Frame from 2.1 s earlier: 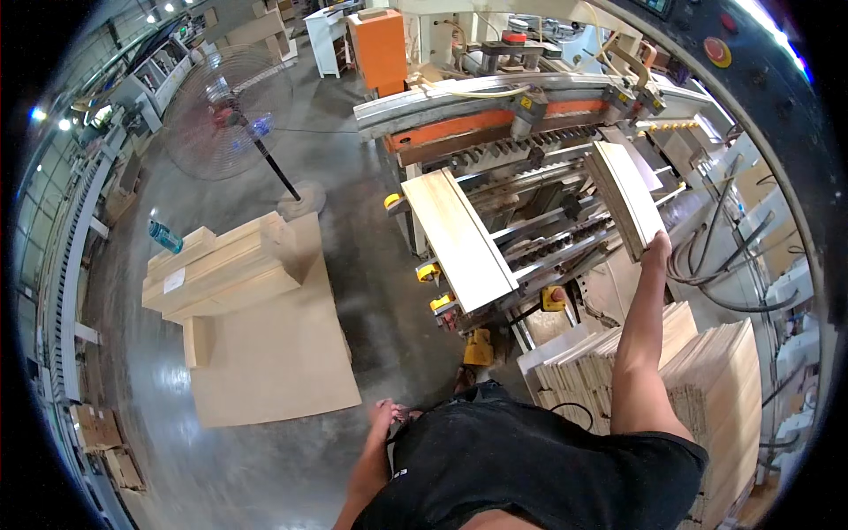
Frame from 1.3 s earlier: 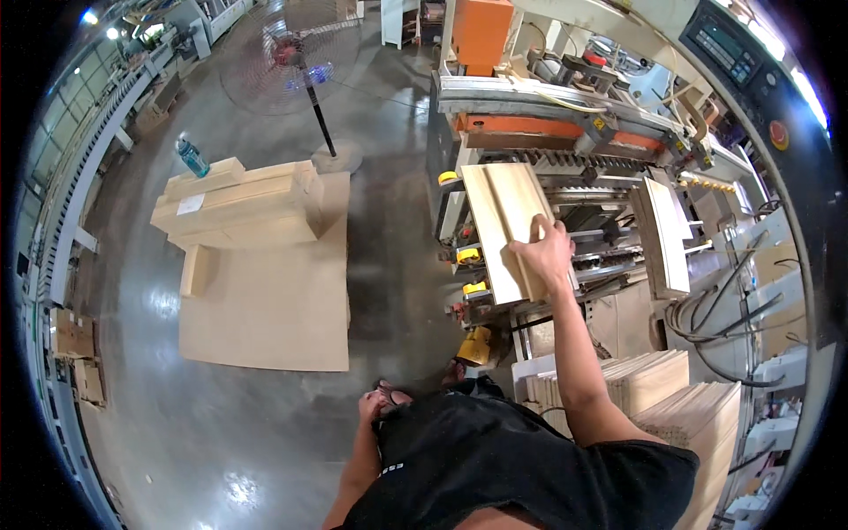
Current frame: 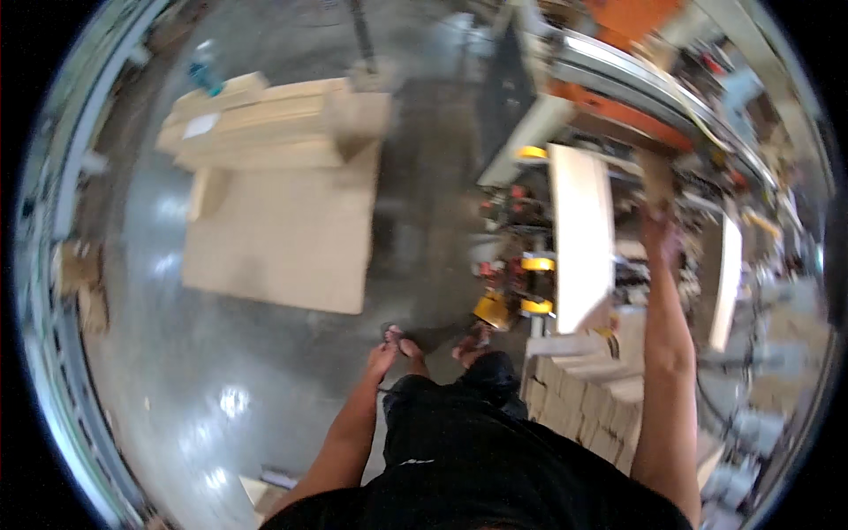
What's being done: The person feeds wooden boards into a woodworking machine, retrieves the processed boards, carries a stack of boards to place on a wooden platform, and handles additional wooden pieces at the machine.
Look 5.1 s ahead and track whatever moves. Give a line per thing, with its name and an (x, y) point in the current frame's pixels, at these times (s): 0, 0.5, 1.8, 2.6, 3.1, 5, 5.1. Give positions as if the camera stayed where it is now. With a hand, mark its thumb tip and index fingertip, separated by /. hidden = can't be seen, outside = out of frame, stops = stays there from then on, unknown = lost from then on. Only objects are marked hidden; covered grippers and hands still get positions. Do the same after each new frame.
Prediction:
grooved wooden board: (659, 199) (661, 200) (649, 207) (667, 250) (694, 337) (656, 200) (656, 200)
left hand: (392, 344)/(393, 352) (404, 314)/(400, 317) (398, 364)/(394, 364) (422, 282)/(420, 274) (673, 363)/(696, 346) (387, 328)/(387, 331) (385, 326)/(385, 328)
right hand: (641, 205)/(670, 198) (644, 206)/(673, 202) (631, 263)/(665, 260) (652, 302)/(680, 302) (693, 369)/(723, 372) (637, 210)/(660, 195) (636, 209)/(659, 195)

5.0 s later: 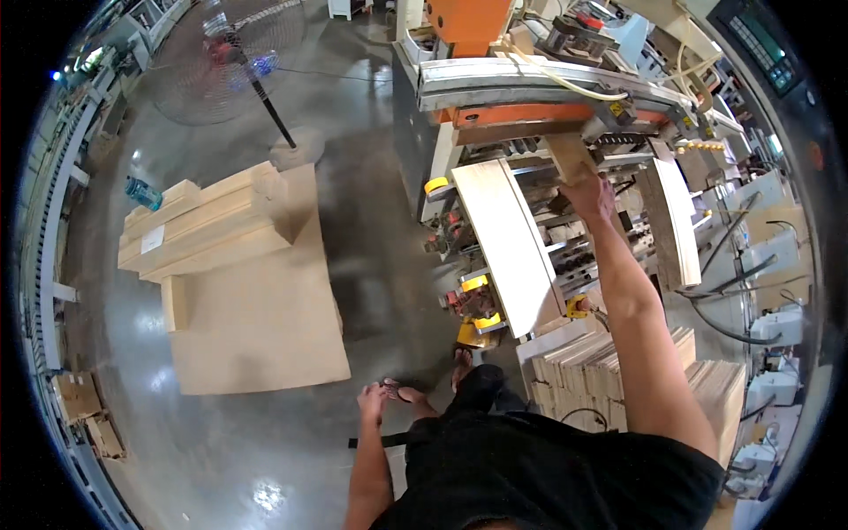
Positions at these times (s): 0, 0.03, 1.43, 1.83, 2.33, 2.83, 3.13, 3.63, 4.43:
grooved wooden board: (580, 175) (580, 175) (583, 191) (577, 187) (590, 195) (641, 255) (685, 258) (676, 218) (688, 222)
grooved wooden board: (507, 245) (507, 245) (507, 245) (507, 245) (507, 245) (507, 245) (507, 245) (507, 245) (520, 226)
left hand: (378, 384)/(379, 386) (375, 382)/(376, 384) (393, 406)/(394, 408) (405, 412)/(404, 413) (407, 398)/(405, 400) (397, 407)/(397, 406) (390, 417)/(387, 412) (400, 385)/(399, 387) (394, 407)/(396, 409)
right hand: (565, 193)/(583, 168) (564, 192)/(582, 169) (554, 184)/(579, 161) (573, 211)/(590, 189) (593, 255)/(610, 231) (676, 288)/(669, 283) (708, 312)/(699, 298) (692, 263)/(685, 257) (488, 234)/(509, 200)

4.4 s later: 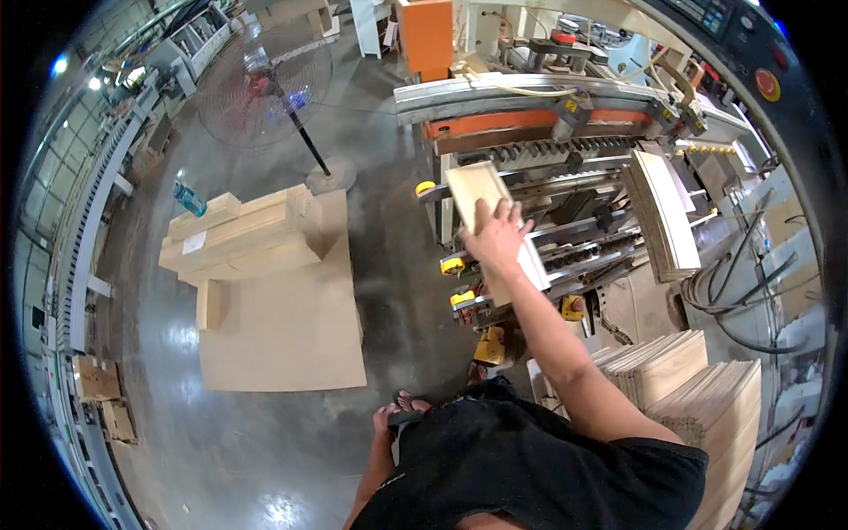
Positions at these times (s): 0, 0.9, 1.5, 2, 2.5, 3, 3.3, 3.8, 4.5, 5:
grooved wooden board: (494, 223) (564, 190) (566, 195) (558, 192) (562, 196) (556, 192) (554, 189) (519, 233) (566, 229) (531, 212)
left hand: (393, 408)/(396, 410) (392, 388)/(393, 392) (382, 362)/(381, 366) (397, 351)/(397, 356) (397, 401)/(398, 405) (410, 407)/(410, 414) (418, 402)/(417, 405) (491, 311)/(470, 266) (546, 253)/(552, 222) (496, 234)/(494, 227)
right hand: (465, 231)/(483, 200) (546, 199)/(555, 173) (546, 202)/(555, 176) (541, 198)/(549, 172) (540, 195)/(551, 169) (535, 193)/(549, 167) (533, 191)/(548, 170) (500, 238)/(511, 218) (577, 264)/(599, 228) (524, 260)/(547, 209)

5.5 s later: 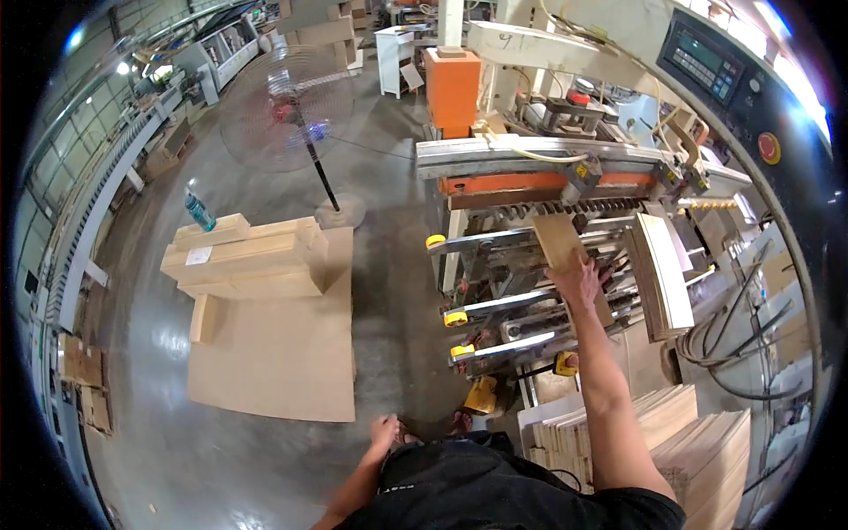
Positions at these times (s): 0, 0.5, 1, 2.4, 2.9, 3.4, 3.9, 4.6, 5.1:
grooved wooden board: (570, 262) (571, 253) (568, 249) (574, 253) (570, 262) (582, 276) (669, 311) hidden hidden
stack of grooved wooden boards: (659, 277) (659, 277) (659, 277) (659, 277) (659, 277) (659, 277) (659, 277) (662, 279) (647, 323)
left hand: (395, 415)/(397, 418) (396, 414)/(396, 419) (399, 411)/(398, 417) (391, 456)/(392, 457) (388, 429)/(389, 434) (382, 446)/(375, 452) (398, 413)/(398, 419) (469, 405)/(465, 403) (614, 367)/(608, 368)
right hand: (547, 273)/(574, 248) (552, 264)/(573, 239) (551, 261)/(575, 238) (569, 288)/(581, 269) (574, 312)/(588, 289) (601, 329)/(606, 323) (695, 371)/(686, 358) (679, 319)/(669, 314) (651, 386)/(641, 375)

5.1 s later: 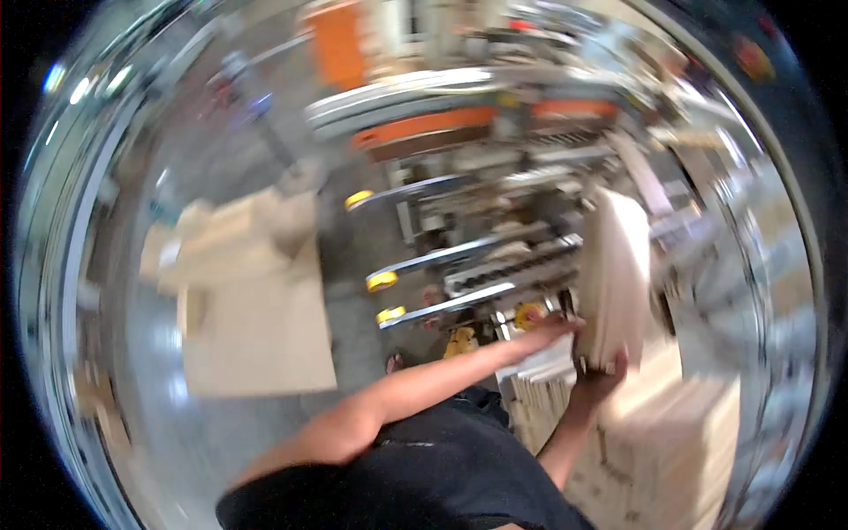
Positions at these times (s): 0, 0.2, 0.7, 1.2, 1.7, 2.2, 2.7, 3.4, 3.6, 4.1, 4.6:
stack of grooved wooden boards: (613, 281) (605, 340) (579, 349) (309, 390) (220, 428) (162, 398) (140, 371) (181, 369) (192, 373) (205, 376) (193, 368)
left hand: (579, 328)/(576, 326) (604, 326)/(589, 324) (577, 371)/(566, 317) (309, 401)/(322, 370) (220, 428)/(238, 417) (169, 404)/(183, 393) (146, 377)/(158, 371) (184, 379)/(196, 377) (195, 384)/(206, 384) (204, 385)/(209, 384) (182, 341)/(185, 348)
right hand: (623, 352)/(614, 336) (610, 404)/(608, 388) (618, 419)/(633, 399) (408, 418)/(415, 383) (245, 417)/(251, 403) (165, 390)/(179, 373) (147, 372)/(160, 354) (183, 365)/(199, 356) (194, 369)/(207, 359) (217, 367)/(226, 357) (205, 316)/(215, 320)

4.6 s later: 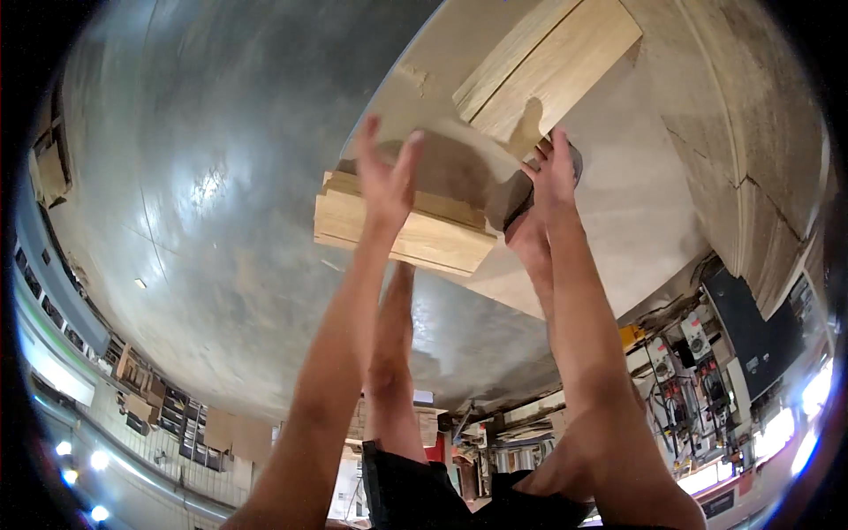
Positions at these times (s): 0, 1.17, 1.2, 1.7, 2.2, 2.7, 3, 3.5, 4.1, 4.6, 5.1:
stack of grooved wooden boards: (550, 73) (565, 116) (550, 126) (516, 500) outside (528, 518) (548, 514) (614, 504) (662, 487) (680, 470) (685, 464)
left hand: (418, 139)/(376, 125) (516, 197)/(518, 137) (516, 204)/(513, 153) (451, 456)/(431, 413) (474, 510)/(476, 481) (509, 503)/(525, 481) (535, 498)/(551, 475) (603, 491)/(618, 467) (651, 475)/(662, 459) (669, 466)/(674, 449) (678, 467)/(685, 454)
right hand: (558, 134)/(547, 133) (580, 133)/(555, 117) (577, 145)/(555, 129) (523, 454)/(507, 413) (516, 498)/(506, 473) (513, 508)/(524, 486) (534, 506)/(544, 485) (599, 492)/(608, 474) (653, 479)/(660, 461) (673, 469)/(679, 452) (684, 464)/(682, 455)

